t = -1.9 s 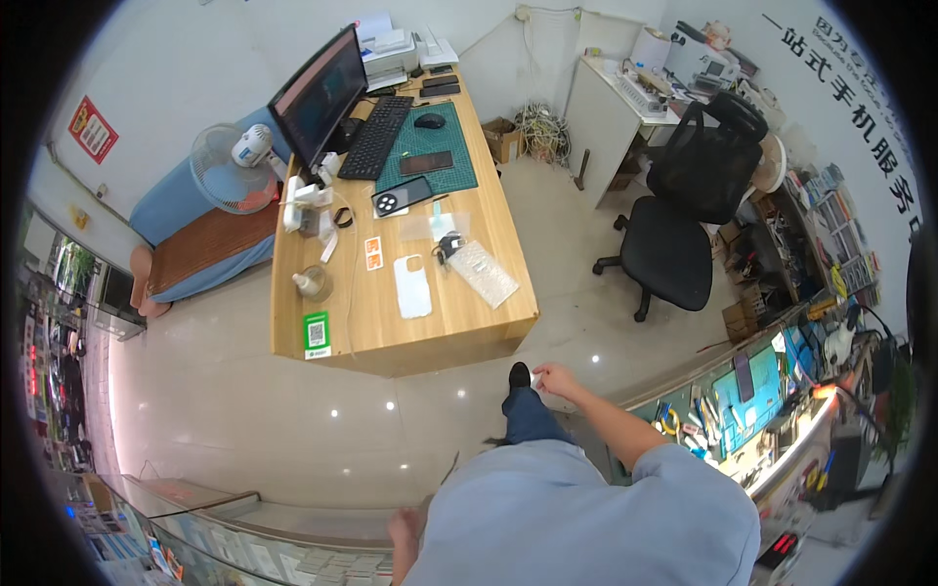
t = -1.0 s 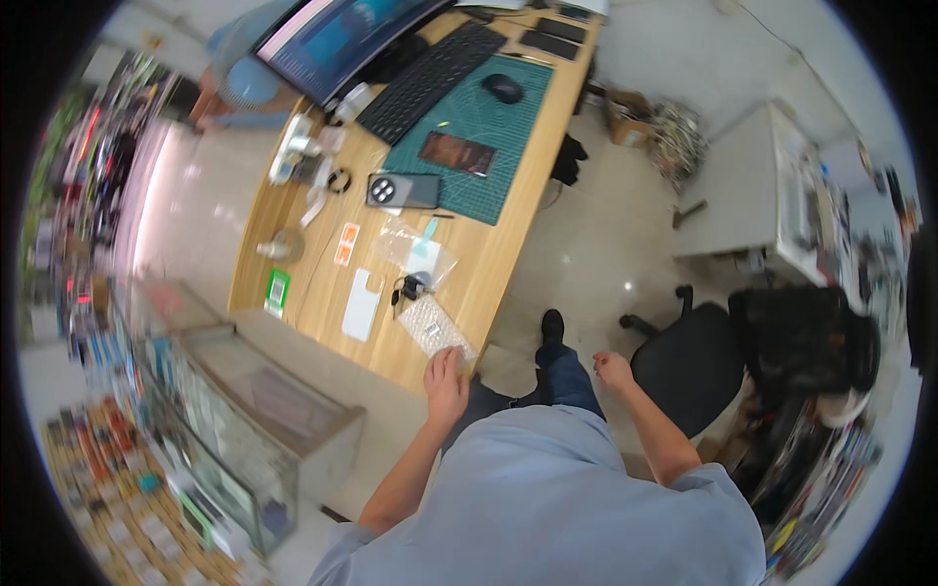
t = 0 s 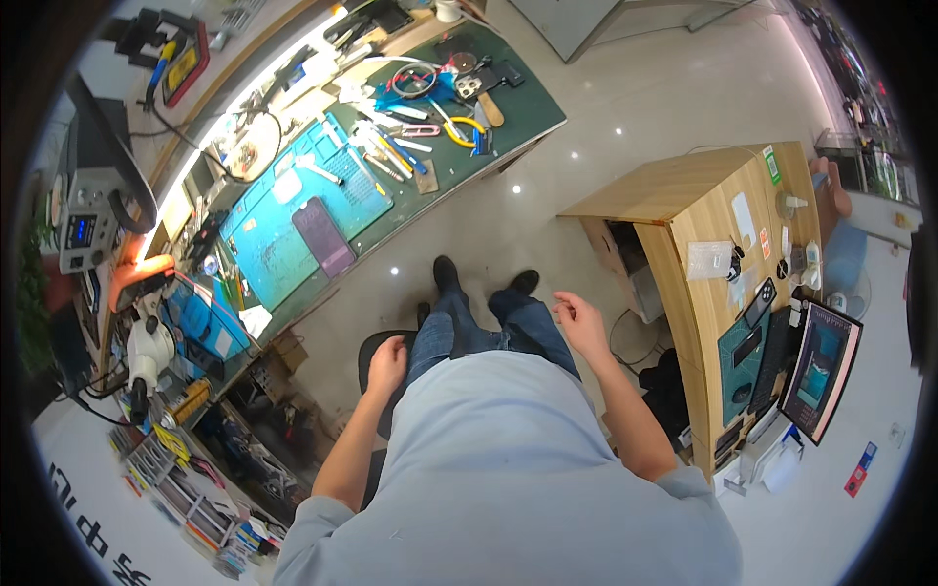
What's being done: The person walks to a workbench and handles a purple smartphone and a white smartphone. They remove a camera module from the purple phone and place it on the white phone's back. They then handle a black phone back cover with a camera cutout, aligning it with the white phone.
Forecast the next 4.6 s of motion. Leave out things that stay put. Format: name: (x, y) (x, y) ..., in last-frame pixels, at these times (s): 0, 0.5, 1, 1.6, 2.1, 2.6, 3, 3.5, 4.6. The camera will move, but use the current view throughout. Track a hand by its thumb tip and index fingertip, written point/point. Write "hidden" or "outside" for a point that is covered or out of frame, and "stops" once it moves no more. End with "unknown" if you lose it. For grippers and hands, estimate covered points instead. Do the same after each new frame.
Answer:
smartphone with purple screen: (324, 237) (324, 237) (324, 237) (310, 229) (346, 217) (374, 210) (360, 205) (372, 183) (456, 161)
left hand: (404, 349)/(402, 339) (433, 289)/(461, 279) (326, 336)/(332, 324) (283, 281)/(299, 274) (328, 226)/(341, 223) (365, 237)/(372, 236) (310, 205)/(324, 198) (331, 191)/(346, 191) (394, 188)/(413, 180)
right hand: (561, 307)/(558, 297) (410, 332)/(393, 314) (342, 275)/(363, 223) (313, 268)/(340, 213) (355, 263)/(379, 201) (390, 257)/(407, 190) (384, 249)/(388, 178) (389, 230)/(408, 163) (442, 209)/(491, 166)

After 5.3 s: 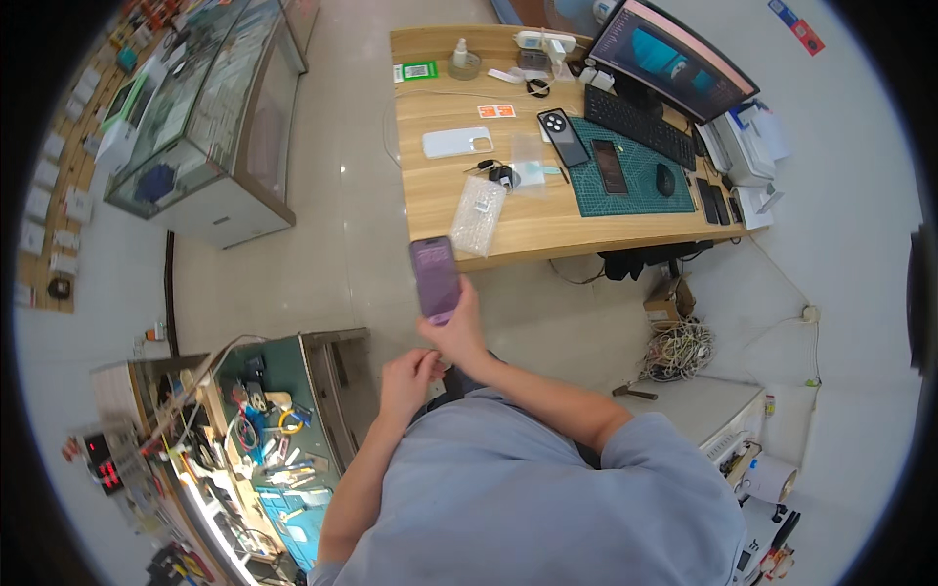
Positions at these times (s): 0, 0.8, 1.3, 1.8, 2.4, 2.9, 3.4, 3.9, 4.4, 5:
smartphone with purple screen: (435, 278) (485, 185) (484, 188) (542, 139) (474, 110) (447, 123) (443, 128) (444, 118) (474, 98) (451, 130)
white phone case: (457, 142) (463, 143) (438, 168) (445, 154) (438, 143) (437, 163) (436, 159) (435, 152) (458, 141) hidden
bubble wrap pouch: (476, 215) (476, 215) (469, 210) (526, 164) (547, 151) stops
left hand: (431, 357)/(436, 358) (449, 173)/(438, 139) (430, 190)/(418, 176) (435, 175)/(426, 165) (437, 172)/(423, 164) (431, 184)/(426, 177) (433, 168)/(433, 173) (439, 173)/(439, 165) (462, 151)/(462, 137) (403, 163)/(390, 166)
right hand: (422, 321)/(460, 279) (464, 247)/(505, 228) (465, 249)/(515, 221) (527, 188)/(564, 171) (458, 161)/(485, 140) (446, 155)/(464, 143) (454, 144)/(451, 157) (463, 164)/(461, 146) (482, 167)/(477, 147) (456, 150)/(458, 150)

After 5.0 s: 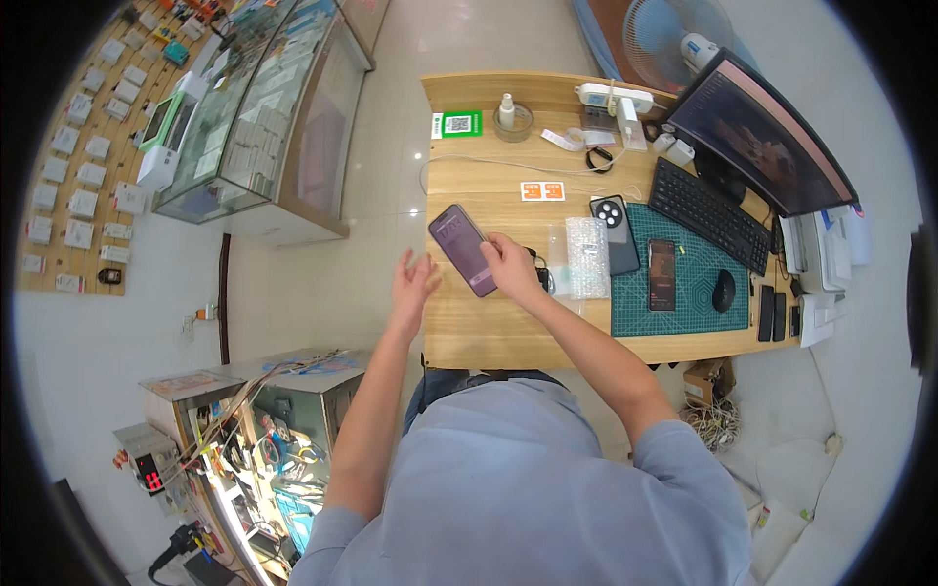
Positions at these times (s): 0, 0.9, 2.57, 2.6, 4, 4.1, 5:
smartphone with purple screen: (465, 249) (489, 213) stops
broken silver phone back cover: hidden hidden (297, 399) (298, 398) (295, 522) (303, 527) (302, 533)
left hand: (421, 260)/(413, 251) (436, 352)/(444, 349) (365, 545)/(367, 535) (362, 547)/(364, 537) (305, 536)/(300, 535) (312, 543)/(306, 542) (307, 547)/(304, 538)
right hand: (483, 246)/(488, 241) (505, 209)/(505, 212) (295, 400)/(300, 385) (295, 399)/(300, 386) (293, 492)/(305, 493) (290, 505)/(301, 507) (295, 520)/(295, 513)

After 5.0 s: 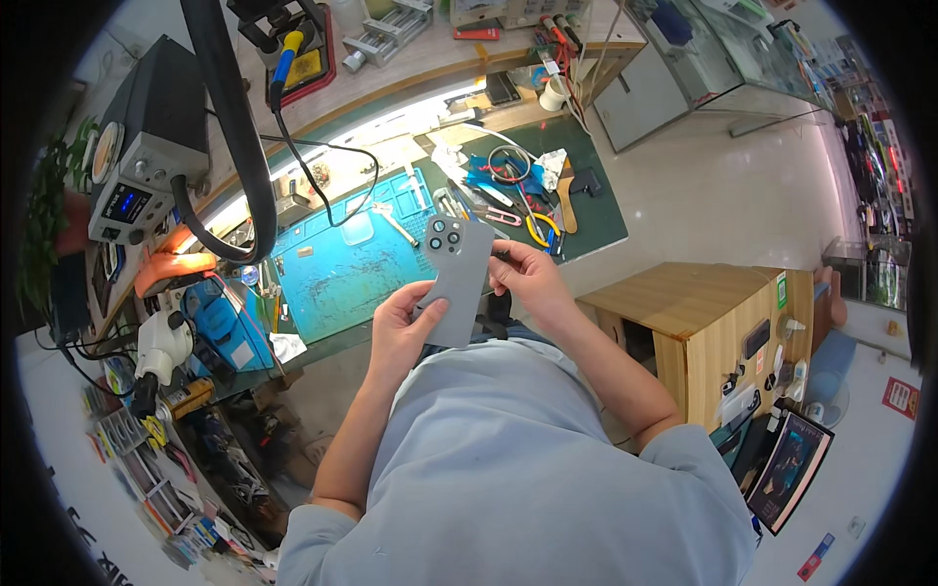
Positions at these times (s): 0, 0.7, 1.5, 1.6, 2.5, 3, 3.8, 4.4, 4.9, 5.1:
broken silver phone back cover: (457, 280) (458, 298) (401, 327) (395, 328) (349, 344) (358, 357) (362, 364) (362, 366) (351, 364) (321, 345)
small black phone fragment: hidden hidden (373, 377) (366, 378) (326, 395) (329, 387) hidden hidden hidden hidden
left hand: (444, 303)/(443, 285) (415, 287)/(414, 270) (354, 321)/(357, 305) (349, 323)/(353, 310) (308, 356)/(326, 348) (316, 351)/(324, 330) (328, 353)/(333, 335) (327, 356)/(333, 340) (322, 361)/(322, 345) (307, 377)/(300, 379)
right hand: (488, 264)/(480, 251) (471, 282)/(463, 266) (399, 306)/(397, 297) (392, 310)/(389, 301) (359, 381)/(343, 375) (361, 350)/(361, 331) (354, 342)/(362, 340) (353, 347)/(360, 345) (348, 350)/(349, 340) (348, 366)/(336, 362)

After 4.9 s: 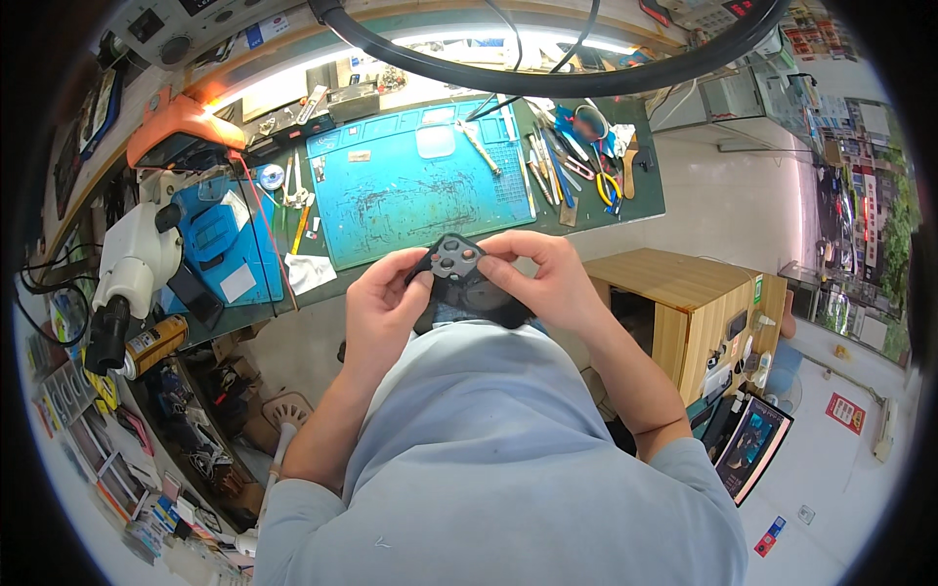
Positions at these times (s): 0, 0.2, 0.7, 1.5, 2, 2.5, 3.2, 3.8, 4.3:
broken silver phone back cover: (479, 284) (475, 250) (459, 257) (460, 266) (459, 268) (461, 272) (488, 290) (504, 291) (426, 231)
small black phone fragment: hidden hidden hidden hidden hidden hidden (479, 312) (467, 347) (448, 199)
left hand: (427, 280)/(430, 258) (428, 296)/(432, 295) (427, 303)/(428, 307) (426, 298)/(437, 301) (428, 298)/(436, 295) (436, 290)/(444, 265) (441, 286)/(447, 274) (446, 286)/(445, 274) (415, 297)/(402, 279)
right hand: (486, 264)/(480, 254) (506, 281)/(500, 273) (500, 280)/(501, 281) (497, 281)/(499, 277) (494, 282)/(497, 276) (490, 269)/(485, 260) (504, 268)/(498, 247) (542, 292)/(530, 279) (454, 277)/(436, 254)

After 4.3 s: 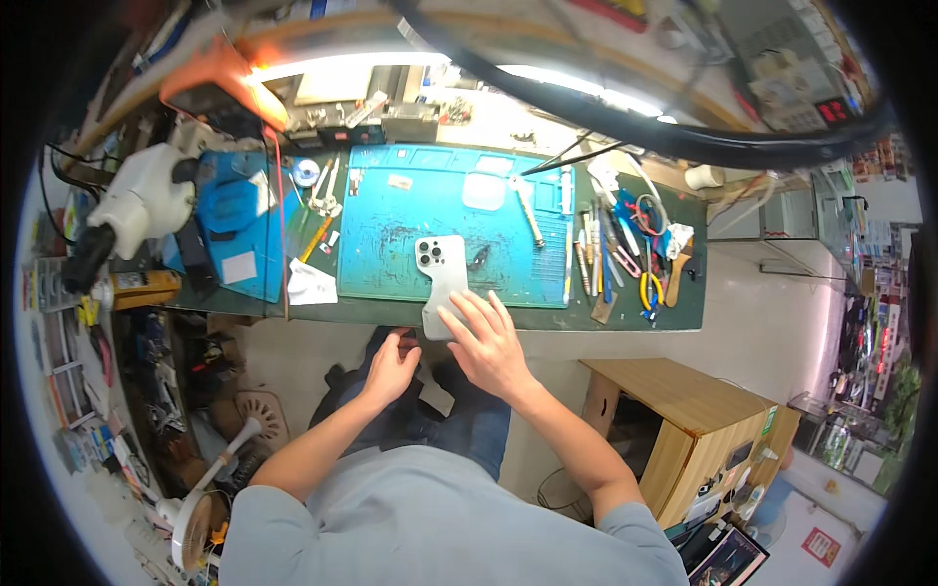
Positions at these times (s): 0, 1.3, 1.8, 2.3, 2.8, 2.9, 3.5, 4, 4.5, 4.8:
broken silver phone back cover: (446, 286) (446, 291) (446, 291) (446, 291) (420, 282) (402, 273) (413, 271) (424, 271) stops
small black phone fragment: (479, 258) (479, 258) (479, 258) (479, 258) (461, 272) (452, 282) (452, 290) stops
left hand: (416, 351)/(408, 328) (342, 394)/(342, 384) (351, 384)/(350, 373) (402, 361)/(404, 357) (388, 326)/(406, 324) (363, 321)/(382, 312) (386, 306)/(393, 269) (421, 303)/(432, 264) (423, 294)/(438, 264) (415, 289)/(418, 269)
right hand: (460, 344)/(447, 313) (479, 447)/(479, 450) (492, 404)/(481, 407) (559, 362)/(564, 353) (472, 278)/(469, 269) (467, 283)/(466, 278) (527, 218)/(533, 199) (495, 239)/(489, 230) (477, 255)/(468, 244) (482, 248)/(474, 238)

